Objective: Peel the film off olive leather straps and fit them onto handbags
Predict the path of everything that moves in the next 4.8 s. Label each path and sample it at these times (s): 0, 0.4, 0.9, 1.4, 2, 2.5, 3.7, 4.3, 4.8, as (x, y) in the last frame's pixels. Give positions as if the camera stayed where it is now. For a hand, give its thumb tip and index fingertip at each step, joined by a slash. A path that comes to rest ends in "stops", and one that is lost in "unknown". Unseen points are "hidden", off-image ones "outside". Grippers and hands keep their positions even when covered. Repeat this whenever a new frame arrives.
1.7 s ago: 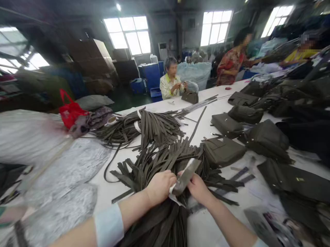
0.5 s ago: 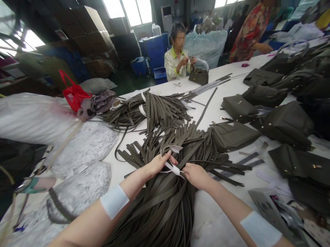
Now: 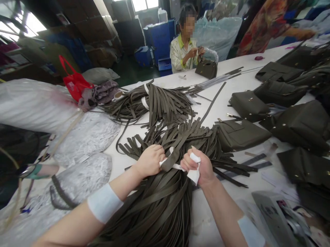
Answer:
white and olive tie strip: (178, 166) (167, 177) (166, 175) (180, 174) (174, 173) (173, 173) (155, 166) (154, 162) (152, 166)
left hand: (165, 161)/(163, 164) (139, 168)/(134, 174) (158, 144)/(158, 169) (180, 175)/(181, 159) (163, 151)/(162, 163) (164, 152)/(160, 164) (152, 149)/(141, 159) (156, 163)/(151, 172) (155, 162)/(156, 173)
right hand: (190, 149)/(196, 164) (209, 170)/(213, 185) (184, 165)/(191, 180) (180, 165)/(181, 181) (196, 161)/(195, 158) (192, 167)/(190, 178) unknown

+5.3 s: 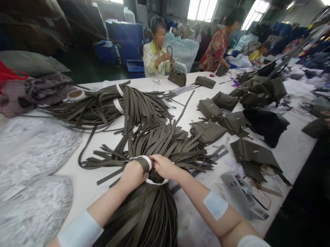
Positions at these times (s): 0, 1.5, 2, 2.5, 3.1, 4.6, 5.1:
large bundle of olive leather straps: (151, 189) (149, 196) (138, 187) (108, 198) outside outside outside
white and olive tie strip: (148, 172) (115, 156) stops
film-covered olive strap: (213, 161) (213, 161) (213, 161) (213, 161) (186, 199) hidden hidden
left hand: (146, 170)/(151, 169) outside/(180, 242) unknown
right hand: (156, 165)/(148, 159) (177, 198)/(171, 189) (150, 221)/(157, 201) (126, 213)/(129, 199) (174, 201)/(174, 200) unknown

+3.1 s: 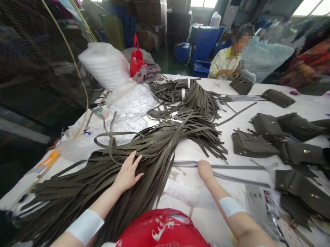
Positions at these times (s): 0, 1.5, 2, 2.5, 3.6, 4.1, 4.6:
large bundle of olive leather straps: (152, 146) (169, 170) stops
film-covered olive strap: (206, 170) hidden outside outside outside outside outside
left hand: (140, 171)/(141, 156) outside outside outside outside outside outside

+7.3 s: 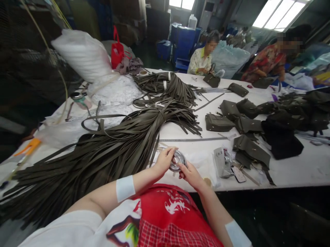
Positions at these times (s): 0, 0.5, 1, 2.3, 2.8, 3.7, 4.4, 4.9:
film-covered olive strap: (176, 161) (158, 174) (149, 166) (163, 185) (168, 188) (170, 189) (171, 193) (167, 192)
short white paper strip: hidden hidden (161, 149) (177, 173) (183, 188) (178, 188) (177, 179) (172, 177)
left hand: (175, 149)/(178, 150) (164, 161)/(166, 165) (152, 154)/(154, 161) (169, 168)/(169, 177) (173, 173)/(173, 181) (176, 176)/(177, 183) (177, 184)/(174, 187) (172, 183)/(169, 187)
right hand: (179, 163)/(177, 166) (162, 165)/(163, 173) (163, 148)/(163, 147) (188, 166)/(184, 170) (182, 187)/(184, 190) (179, 193)/(181, 196) (177, 173)/(175, 180) (171, 179)/(171, 185)

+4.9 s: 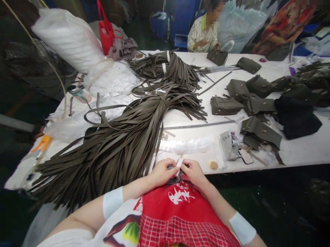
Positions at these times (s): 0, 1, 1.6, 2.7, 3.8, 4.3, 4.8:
film-covered olive strap: (175, 176) (178, 174) (191, 168) (189, 164) (208, 161) (212, 160) (210, 159)
short white paper strip: (179, 163) (178, 170) (197, 169) (196, 160) (209, 162) (212, 161) (210, 158)
left hand: (179, 168)/(176, 172) (184, 176)/(180, 172) (197, 174)/(196, 170) (199, 154)/(196, 153) (215, 159)/(208, 158) (219, 158)/(212, 157) (218, 160)/(210, 157)
right hand: (178, 165)/(178, 170) (183, 172)/(182, 173) (201, 166)/(198, 167) (197, 169)/(194, 157) (236, 152)/(235, 154) (237, 158)/(236, 160) unknown

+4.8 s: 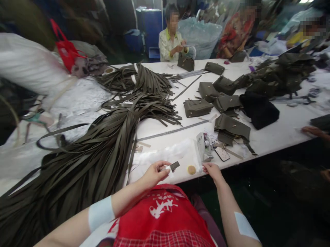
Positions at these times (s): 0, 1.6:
film-covered olive strap: (168, 169) (153, 168)
short white paper strip: (168, 168) (153, 167)
left hand: (173, 169)/(171, 167) (154, 169)/(157, 163)

